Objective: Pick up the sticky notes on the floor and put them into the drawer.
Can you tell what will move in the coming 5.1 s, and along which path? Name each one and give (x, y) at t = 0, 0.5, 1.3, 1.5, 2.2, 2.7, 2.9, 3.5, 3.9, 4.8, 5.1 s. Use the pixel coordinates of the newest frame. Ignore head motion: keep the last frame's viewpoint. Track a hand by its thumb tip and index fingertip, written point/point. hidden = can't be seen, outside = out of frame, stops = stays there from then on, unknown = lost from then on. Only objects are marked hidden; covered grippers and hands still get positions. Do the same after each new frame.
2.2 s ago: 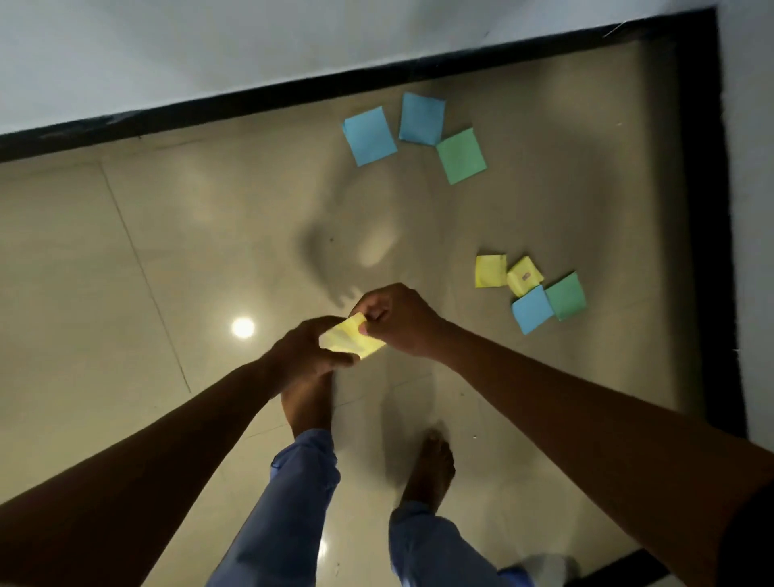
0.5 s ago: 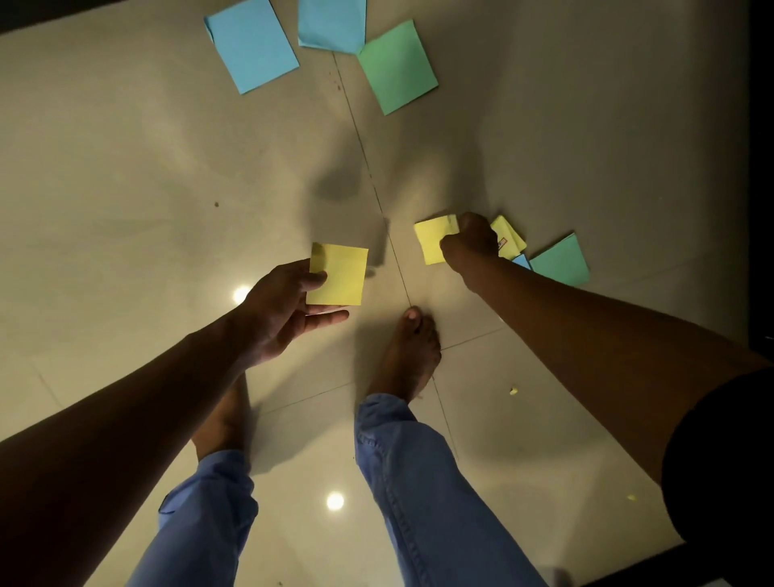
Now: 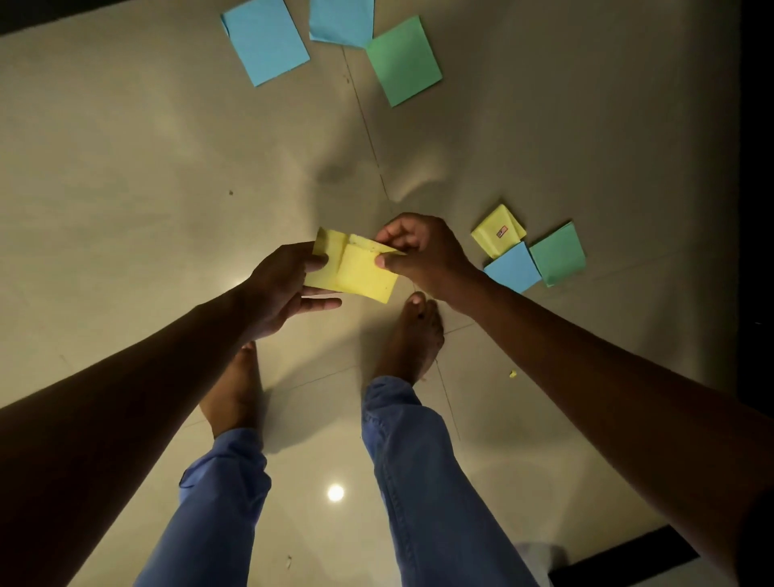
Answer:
stack of sticky notes, yellow on top: (329, 258) (357, 264) (362, 271) (350, 266) (269, 218) (305, 229) (333, 237) (363, 263) (365, 267) (298, 290) (305, 275)
yellow sticky note with red label: (498, 231) (498, 231) (490, 234) (463, 237) (296, 216) hidden hidden hidden hidden hidden hidden
blue sticky note: (513, 269) (513, 269) (513, 269) (513, 269) (513, 269) (513, 269) (513, 269) (510, 272) (476, 263) (322, 286) hidden
left hand: (324, 261)/(337, 249) (355, 262)/(362, 251) (356, 271)/(362, 263) (344, 269)/(353, 258) (257, 214)/(278, 204) (303, 230)/(308, 211) (336, 237)/(336, 221) (366, 261)/(366, 248) (366, 266)/(365, 254) (298, 286)/(301, 264) (299, 271)/(306, 253)
right hand: (377, 262)/(380, 244) (372, 239)/(392, 228) (486, 236)/(503, 217) (461, 228)/(474, 215) (312, 218)/(319, 208) (352, 220)/(353, 225) (450, 257)/(465, 252) (508, 292)/(522, 282) (481, 278)/(485, 264) (336, 260)/(321, 250) (332, 244)/(313, 238)

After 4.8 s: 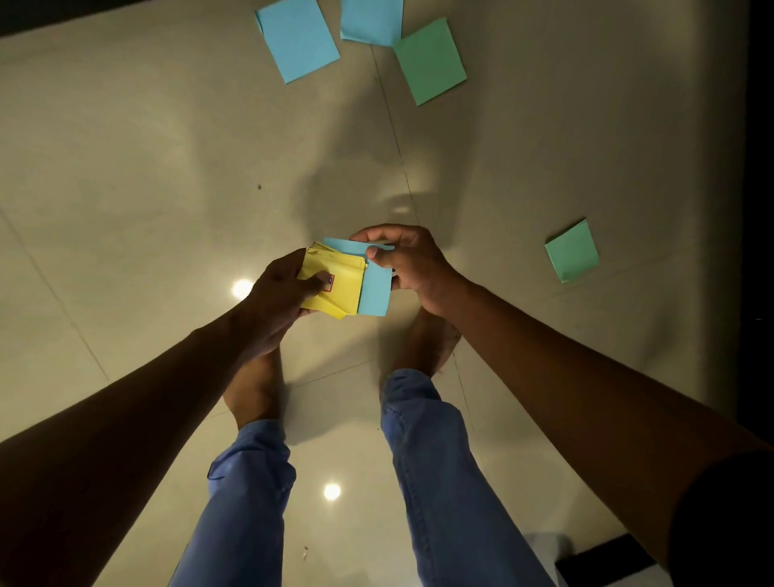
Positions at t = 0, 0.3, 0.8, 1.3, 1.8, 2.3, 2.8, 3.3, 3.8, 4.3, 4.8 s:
stack of sticky notes, yellow on top: (335, 281) (341, 267) (373, 268) (418, 268) (434, 264) (376, 263) (333, 262) (329, 254) (295, 231) (256, 247) (264, 245)
green sticky note: (572, 251) (572, 251) (572, 251) (558, 265) (546, 273) (438, 252) (365, 245) hidden hidden hidden hidden
blue sticky note: (298, 39) (298, 39) (298, 39) (298, 39) (298, 39) (298, 39) (298, 39) (298, 39) (298, 39) (298, 39) (298, 76)
left hand: (336, 277)/(336, 256) (337, 263)/(342, 245) (372, 270)/(366, 254) (415, 270)/(417, 252) (432, 262)/(433, 248) (373, 256)/(372, 244) (324, 253)/(324, 238) (324, 240)/(317, 234) (282, 221)/(278, 214) (243, 242)/(240, 234) (250, 239)/(249, 232)
right hand: (370, 252)/(357, 243) (367, 236)/(348, 231) (480, 251)/(486, 240) (563, 254)/(561, 235) (539, 263)/(531, 252) (424, 224)/(417, 225) (342, 217)/(332, 225) (279, 186)/(312, 234) (303, 126)/(303, 106) (301, 121)/(277, 55) (302, 105)/(299, 45)

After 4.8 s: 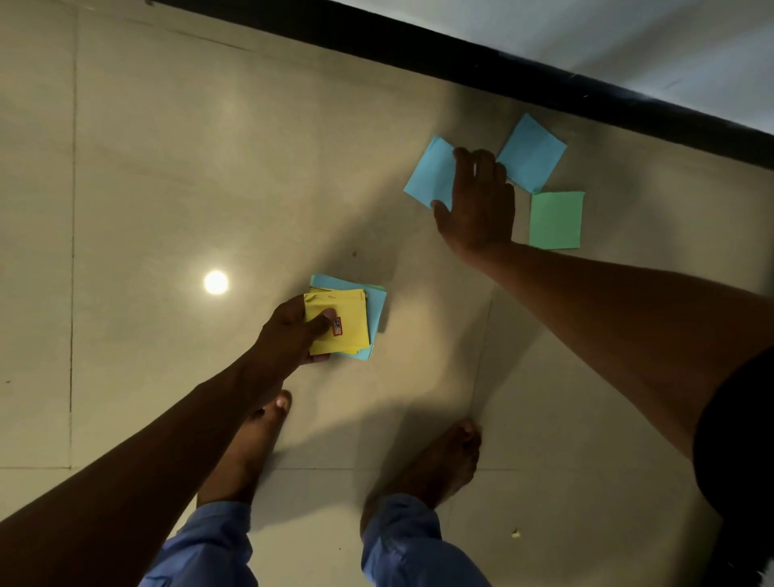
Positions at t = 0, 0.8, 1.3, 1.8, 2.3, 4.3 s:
stack of sticky notes, yellow on top: (341, 320) (349, 305) (363, 286) (358, 284) (351, 287) (428, 320)
blue sticky note: (437, 174) (442, 236) (430, 263) (401, 261) hidden hidden
left hand: (333, 310)/(330, 298) (340, 302)/(343, 286) (354, 292)/(364, 279) (346, 293)/(357, 277) (338, 296)/(350, 277) (456, 319)/(438, 281)
right hand: (436, 205)/(462, 157) (452, 241)/(462, 245) (435, 294)/(442, 273) (408, 302)/(403, 276) (421, 295)/(412, 293) (462, 323)/(448, 305)

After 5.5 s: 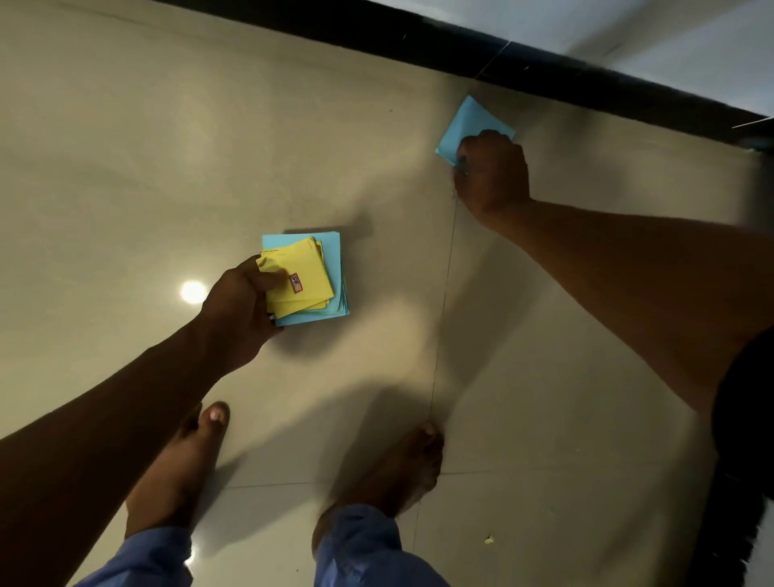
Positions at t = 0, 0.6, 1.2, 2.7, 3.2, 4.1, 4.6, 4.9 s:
stack of sticky notes, yellow on top: (301, 278) (293, 288) (236, 263) (265, 224) (110, 7) hidden hidden hidden
blue sticky note: (473, 132) (433, 165) (416, 93) (384, 155) outside hidden hidden hidden
left hand: (285, 282)/(295, 253) (274, 296)/(287, 267) (204, 267)/(226, 232) (234, 226)/(254, 197) outside unknown
right hand: (459, 167)/(467, 158) (470, 157)/(471, 154) (423, 207)/(432, 216) (430, 191)/(422, 158) (524, 161)/(456, 58) unknown

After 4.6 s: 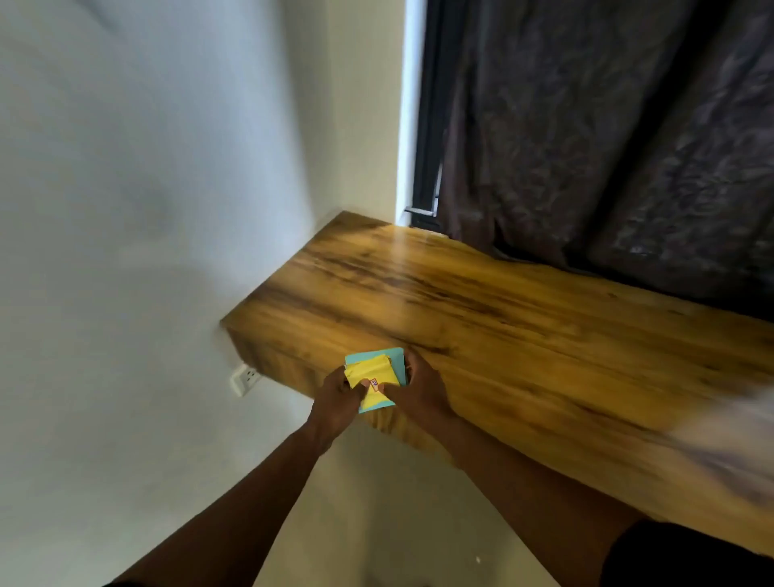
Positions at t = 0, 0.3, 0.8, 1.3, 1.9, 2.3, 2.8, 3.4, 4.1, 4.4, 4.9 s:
stack of sticky notes, yellow on top: (375, 379) (418, 342) (429, 338) (435, 343) (434, 341) (433, 334) stops
left hand: (365, 382)/(367, 376) (413, 342)/(410, 333) (422, 338)/(419, 318) (423, 349)/(422, 320) (416, 336)/(417, 320) (417, 331)/(415, 319) (417, 336)/(419, 323) (419, 333)/(419, 321) (422, 331)/(421, 314) stops
right hand: (377, 386)/(395, 361) (428, 342)/(444, 333) (436, 339)/(454, 323) (430, 345)/(458, 334) (428, 346)/(454, 330) (439, 345)/(454, 324) (431, 344)/(454, 326) (433, 341)/(454, 327) stops

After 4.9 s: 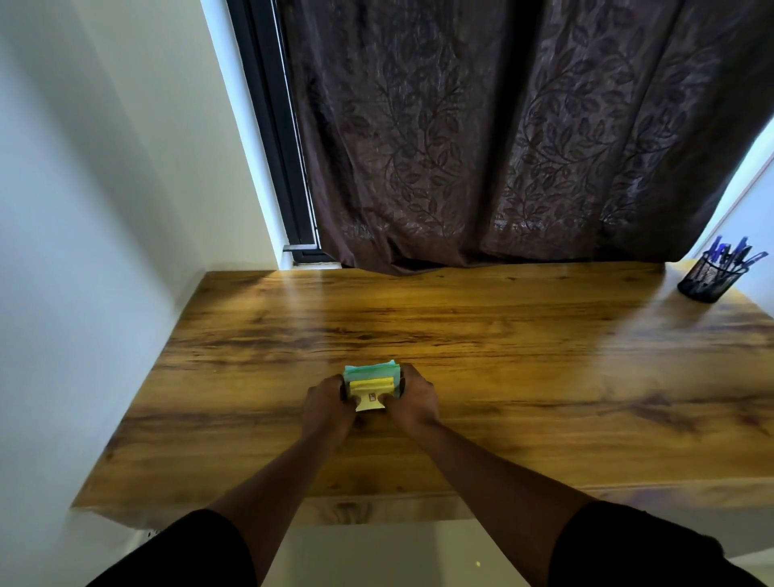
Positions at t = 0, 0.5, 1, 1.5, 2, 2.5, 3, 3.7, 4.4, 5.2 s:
stack of sticky notes, yellow on top: (371, 385) (372, 402) (365, 425) (355, 428) (358, 435) stops
wooden desk drawer: (346, 511) (346, 511) (346, 511) (346, 511) (346, 511) (305, 511) (316, 533) outside outside outside
left hand: (357, 397)/(347, 380) (354, 420)/(340, 397) (345, 446)/(332, 429) (328, 474)/(323, 482) (280, 524)/(306, 535) (254, 523)/(290, 513) (244, 555)/(290, 550) outside outside outside
right hand: (382, 398)/(394, 370) (378, 415)/(389, 393) (363, 440)/(379, 416) (345, 454)/(350, 450) (375, 524)/(370, 538) (416, 508)/(392, 511) (417, 541)/(385, 548) outside outside outside

